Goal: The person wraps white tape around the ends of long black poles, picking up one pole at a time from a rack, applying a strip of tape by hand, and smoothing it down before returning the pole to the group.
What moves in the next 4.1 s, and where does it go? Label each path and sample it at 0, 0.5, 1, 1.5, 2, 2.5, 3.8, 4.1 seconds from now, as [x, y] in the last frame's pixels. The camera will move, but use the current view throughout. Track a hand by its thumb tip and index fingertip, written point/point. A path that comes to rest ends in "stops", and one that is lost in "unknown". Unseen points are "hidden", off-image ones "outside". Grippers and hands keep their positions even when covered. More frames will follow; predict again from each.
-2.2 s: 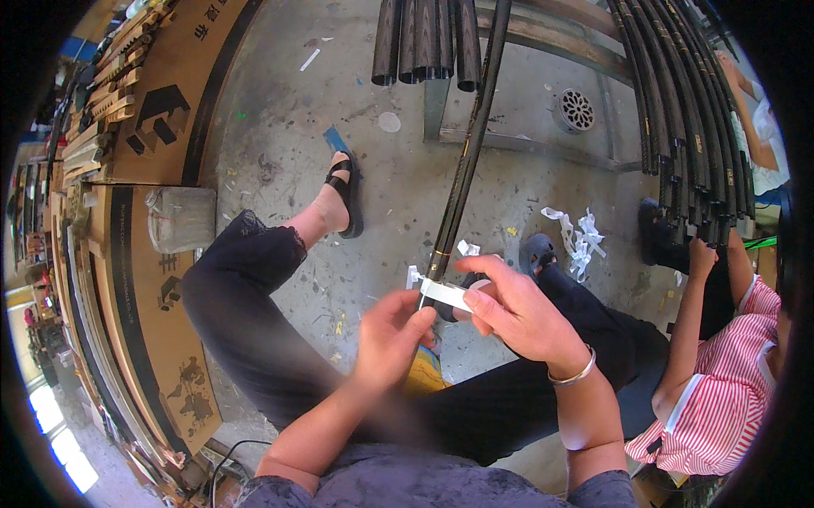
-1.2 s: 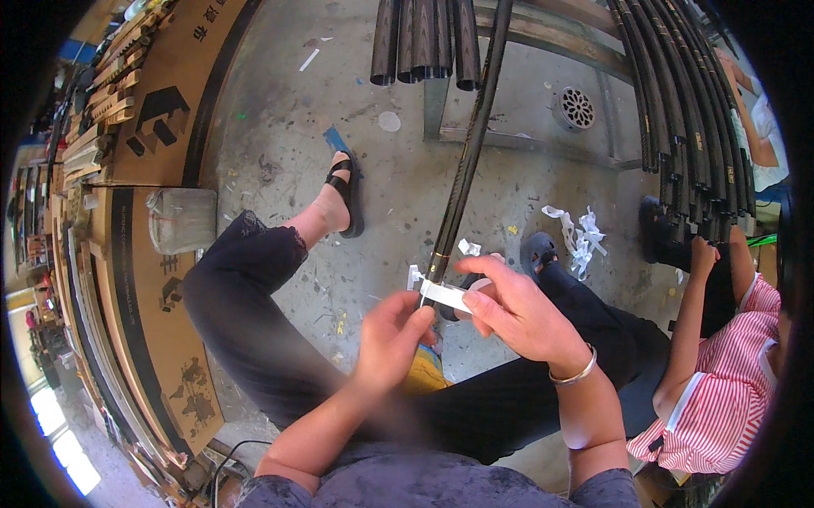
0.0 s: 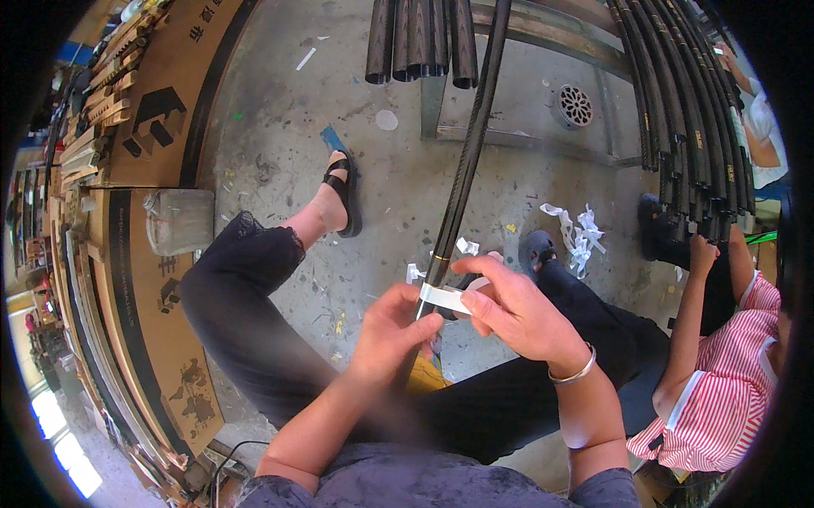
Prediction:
left hand: [439, 318]/[431, 302] [436, 317]/[432, 308] [437, 315]/[432, 308] [436, 312]/[431, 307] [436, 314]/[432, 303] [428, 312]/[423, 300] [423, 313]/[413, 301] [424, 311]/[420, 300]

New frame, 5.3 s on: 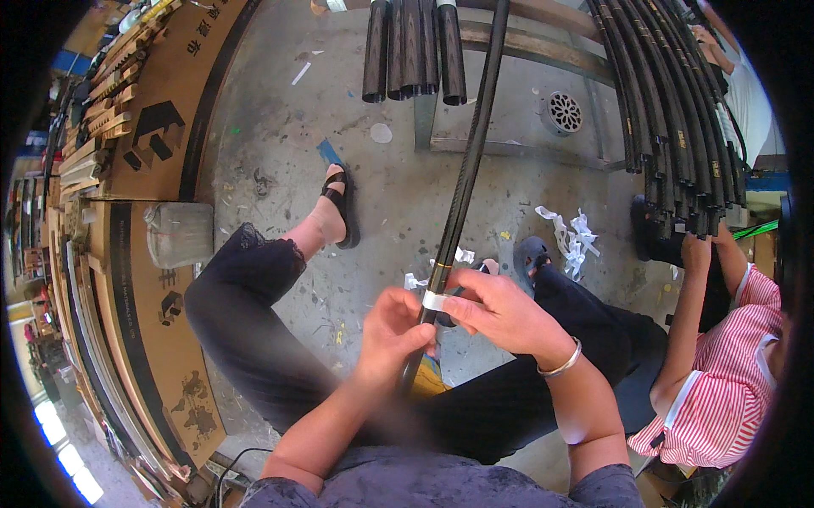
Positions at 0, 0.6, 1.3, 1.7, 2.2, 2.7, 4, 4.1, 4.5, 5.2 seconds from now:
long black pole with gold lettering: [472, 157] [481, 152] [473, 138] [474, 141] [475, 141] [472, 143] [469, 147] [473, 143] [470, 136] [487, 153]
roll of white tape: [463, 301] [445, 300] [432, 292] [431, 297] [457, 304] [463, 317] [431, 293] [430, 294] [432, 298] [435, 300]
left hand: [433, 327]/[414, 307] [439, 340]/[433, 308] [446, 347]/[444, 323] [442, 345]/[442, 324] [438, 334]/[433, 308] [428, 328]/[409, 298] [448, 352]/[437, 310] [453, 353]/[442, 311] [454, 336]/[447, 320] [448, 341]/[444, 321]
right hand: [445, 304]/[444, 296] [443, 297]/[437, 295] [443, 286]/[433, 283] [444, 290]/[436, 287] [451, 289]/[447, 290] [460, 294]/[452, 299] [442, 285]/[428, 284] [443, 285]/[431, 284] [448, 295]/[436, 290] [449, 301]/[438, 291]

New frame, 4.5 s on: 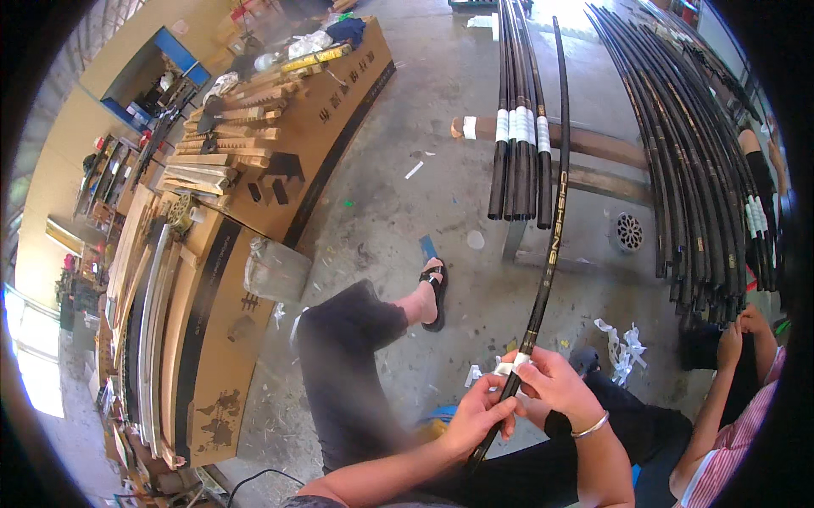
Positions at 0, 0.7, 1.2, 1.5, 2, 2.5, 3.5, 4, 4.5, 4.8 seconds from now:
long black pole with gold lettering: [553, 250] [563, 264] [567, 267] [570, 268] [569, 265] [573, 263] [568, 256] [576, 260] stops
roll of white tape: [505, 370] [508, 370] [508, 370] [508, 371] [508, 371] [505, 377] [517, 394] [520, 393] stops
left hand: [517, 400]/[513, 389] [513, 400]/[511, 389] [516, 405]/[514, 393] [514, 405]/[515, 395] [516, 409]/[514, 393] [517, 408]/[517, 397] [511, 399]/[513, 369] stops
right hand: [518, 368]/[509, 365] [519, 371]/[511, 365] [520, 370]/[510, 365] [520, 372]/[511, 366] [518, 373]/[509, 368] [518, 375]/[508, 369] [515, 378]/[509, 375] [514, 382]/[509, 377] [514, 386]/[510, 379] [514, 390]/[513, 380]

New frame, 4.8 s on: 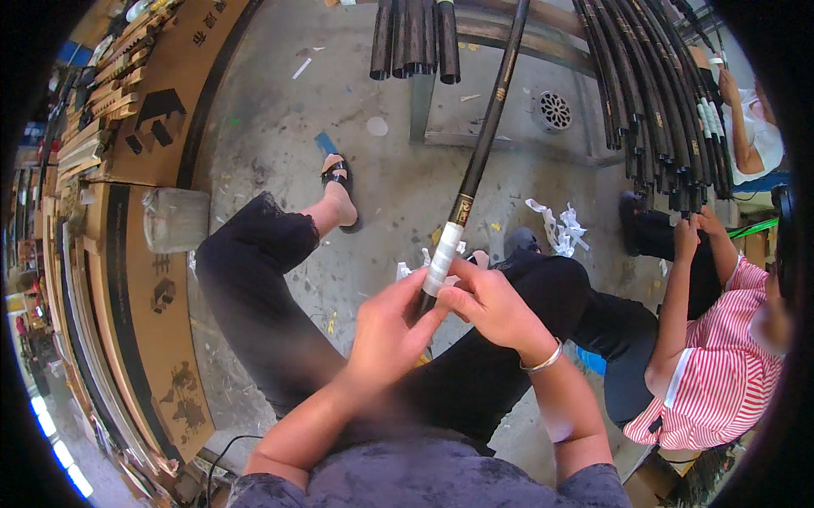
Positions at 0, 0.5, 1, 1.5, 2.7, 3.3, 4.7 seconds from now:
long black pole with gold lettering: [488, 130] [480, 131] [482, 132] [474, 141] [424, 90] outside hidden
left hand: [442, 309]/[431, 271] [426, 307]/[414, 273] [422, 302]/[429, 274] [449, 300]/[437, 290] [392, 299]/[430, 252] outside [583, 43]/[582, 65]
right hand: [441, 293]/[438, 280] [443, 295]/[443, 285] [430, 290]/[429, 279] [453, 293]/[445, 278] [457, 302]/[462, 268] [457, 209]/[460, 173] [465, 217]/[474, 185]

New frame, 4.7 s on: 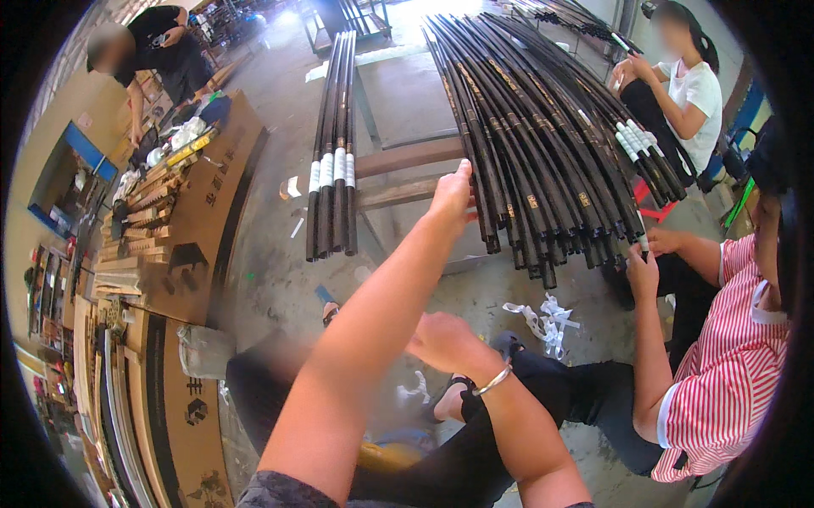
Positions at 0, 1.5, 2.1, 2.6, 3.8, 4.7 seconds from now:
roll of white tape: hidden hidden [428, 314] [437, 323] [435, 315] [419, 341]
long black pole with gold lettering: [463, 142] [414, 139] [381, 189] [375, 196] [369, 197] [373, 230]
left hand: [472, 161]/[482, 179] [433, 202]/[415, 179] [408, 277]/[382, 246] [410, 336]/[377, 296] [392, 309]/[374, 284] [387, 359]/[374, 333]
right hand: [400, 341]/[409, 315] [402, 334]/[413, 308] [420, 315]/[430, 266] [446, 330]/[439, 292] [440, 324]/[436, 319] [421, 344]/[420, 343]

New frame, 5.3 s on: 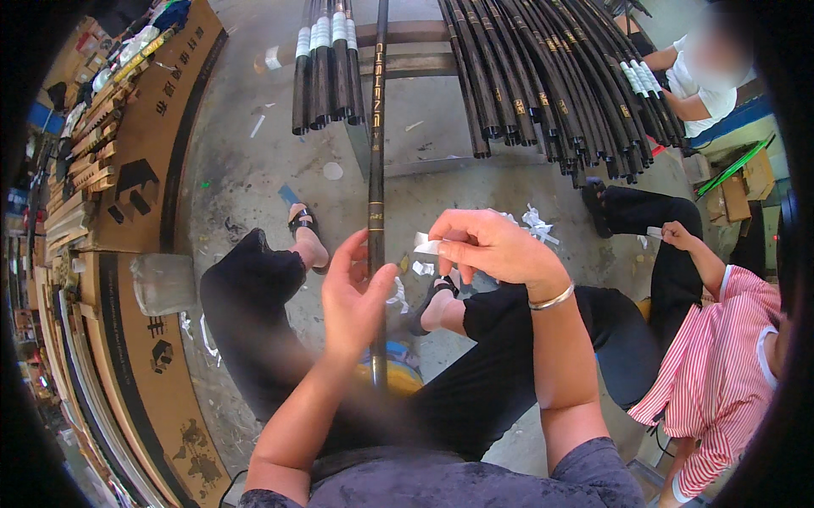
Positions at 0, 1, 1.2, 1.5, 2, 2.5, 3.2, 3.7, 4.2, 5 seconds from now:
roll of white tape: [435, 246] [407, 249] [425, 248] [395, 264] [389, 265] [406, 270] [509, 164] [578, 217] [441, 255] [426, 246]
long black pole with gold lettering: [378, 108] [372, 111] [395, 127] [363, 85] [356, 90] [362, 112] [364, 110] [364, 111] [361, 129] [366, 134]
left hand: [391, 266]/[370, 233] [393, 271]/[364, 237] [396, 267]/[375, 237] [354, 255]/[352, 237] [339, 250]/[343, 234] [356, 261]/[354, 239] [362, 261]/[360, 235] [359, 262]/[354, 230] [353, 269]/[350, 246] [375, 275]/[369, 253]
right hand: [437, 249]/[437, 249] [415, 249]/[414, 252] [426, 249]/[423, 252] [397, 267]/[394, 264] [395, 266]/[392, 268] [410, 272]/[408, 272] [481, 172]/[484, 173] [545, 201]/[544, 199] [436, 258]/[439, 256] [426, 250]/[429, 254]

